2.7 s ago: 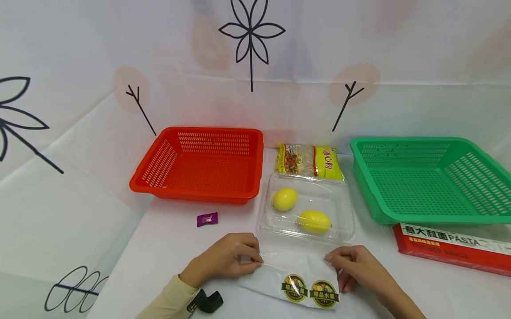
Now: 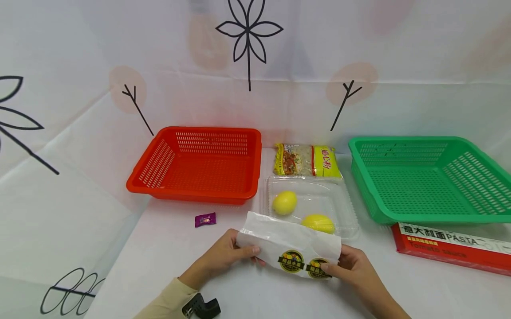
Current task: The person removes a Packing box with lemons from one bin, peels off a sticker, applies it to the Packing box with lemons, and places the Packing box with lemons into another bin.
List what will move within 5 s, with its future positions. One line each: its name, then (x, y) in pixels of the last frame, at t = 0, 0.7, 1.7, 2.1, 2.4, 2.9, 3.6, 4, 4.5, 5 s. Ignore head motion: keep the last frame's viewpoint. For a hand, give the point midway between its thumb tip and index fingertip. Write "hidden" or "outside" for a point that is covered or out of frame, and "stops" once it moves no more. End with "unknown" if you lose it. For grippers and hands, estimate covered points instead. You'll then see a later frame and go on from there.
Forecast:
round black and gold sticker: (318, 268) (313, 277) (320, 276) hidden hidden hidden hidden hidden hidden hidden

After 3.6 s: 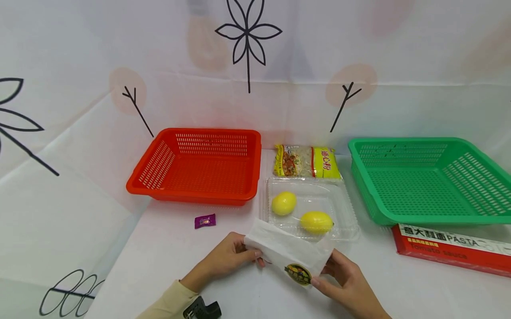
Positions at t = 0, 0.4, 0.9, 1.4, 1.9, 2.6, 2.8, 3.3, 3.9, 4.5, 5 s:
white sticker backing sheet: (289, 252) (289, 251) (288, 250) (287, 248) (286, 245) (283, 243) (283, 242) (285, 240) (279, 270) (279, 276) (275, 281)
left hand: (271, 256) (271, 254) (269, 253) (268, 251) (267, 248) (266, 244) (266, 244) (265, 244) (269, 250) (271, 255) (270, 258)
right hand: (319, 265) (320, 265) (321, 267) (324, 263) (328, 259) (327, 262) (328, 260) (332, 265) (331, 272) (330, 268) (319, 281)

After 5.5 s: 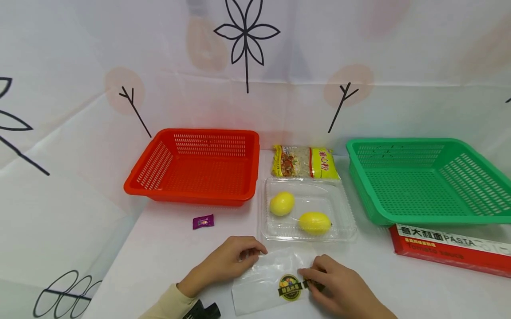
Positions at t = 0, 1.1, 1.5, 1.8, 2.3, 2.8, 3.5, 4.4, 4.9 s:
white sticker backing sheet: (273, 281) (274, 281) (269, 268) (270, 265) (286, 261) (275, 254) (283, 251) (287, 258) (289, 258)
round black and gold sticker: hidden (313, 278) (303, 282) (301, 280) (297, 281) (297, 282) (297, 280) (296, 286) (295, 290)
left hand: (269, 258) (272, 259) (266, 247) (269, 250) (285, 276) (300, 287) (298, 280) (303, 288) (301, 291)
right hand: (311, 283) (312, 274) (318, 264) (318, 262) (314, 268) (314, 272) (313, 273) (308, 274) (305, 281)

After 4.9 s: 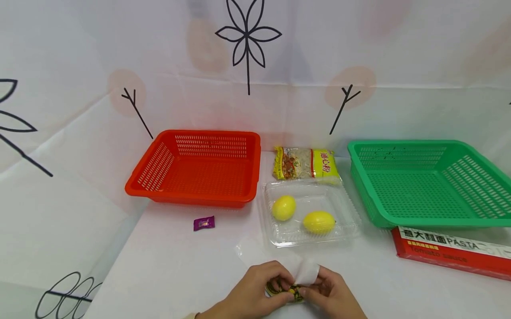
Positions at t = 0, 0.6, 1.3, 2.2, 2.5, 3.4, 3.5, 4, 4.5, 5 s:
white sticker backing sheet: (290, 261) (288, 259) (287, 262) (285, 265) (285, 266) (283, 266) (283, 266) (287, 270) (286, 285) (286, 285)
round black and gold sticker: (296, 292) (296, 292) (297, 295) (299, 300) (300, 299) (299, 296) (299, 297) (294, 286) (294, 283) (295, 277)
left hand: (302, 293) (299, 295) (298, 295) (300, 299) (300, 299) (298, 298) (299, 299) (294, 286) (294, 282) (294, 277)
right hand: (306, 284) (304, 283) (306, 276) (308, 279) (309, 280) (310, 281) (311, 281) (315, 272) (311, 287) (314, 286)

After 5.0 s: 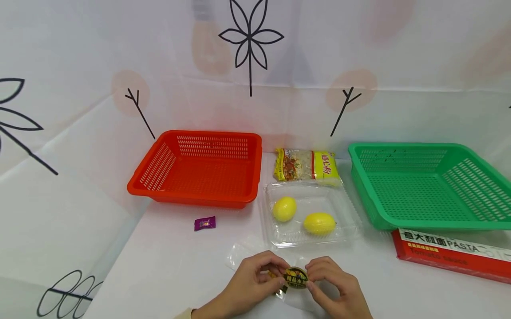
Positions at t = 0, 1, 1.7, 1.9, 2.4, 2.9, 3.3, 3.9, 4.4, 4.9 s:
round black and gold sticker: (295, 277) (295, 273) (293, 271) (292, 269) (293, 262) (296, 249) (302, 236) (307, 220) (311, 214) (306, 215)
left hand: (295, 277) (292, 275) (290, 270) (289, 269) (289, 264) (293, 251) (300, 237) (305, 221) (309, 215) (304, 213)
right hand: (314, 286) (311, 282) (310, 280) (309, 278) (311, 270) (314, 258) (321, 244) (325, 227) (330, 216) (325, 219)

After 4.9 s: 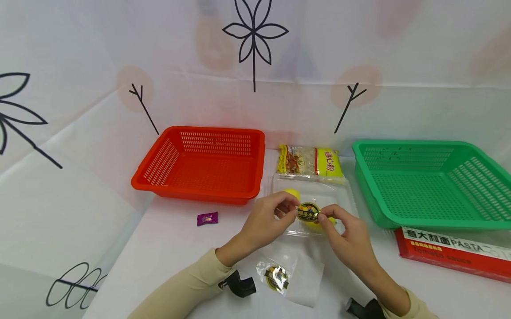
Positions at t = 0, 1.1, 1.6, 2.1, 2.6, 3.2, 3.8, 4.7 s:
round black and gold sticker: (308, 212) (311, 195) stops
left hand: (306, 210) (310, 194) (310, 194) (310, 194) (310, 194) (311, 194) (312, 195) (316, 197)
right hand: (327, 216) (328, 200) stops

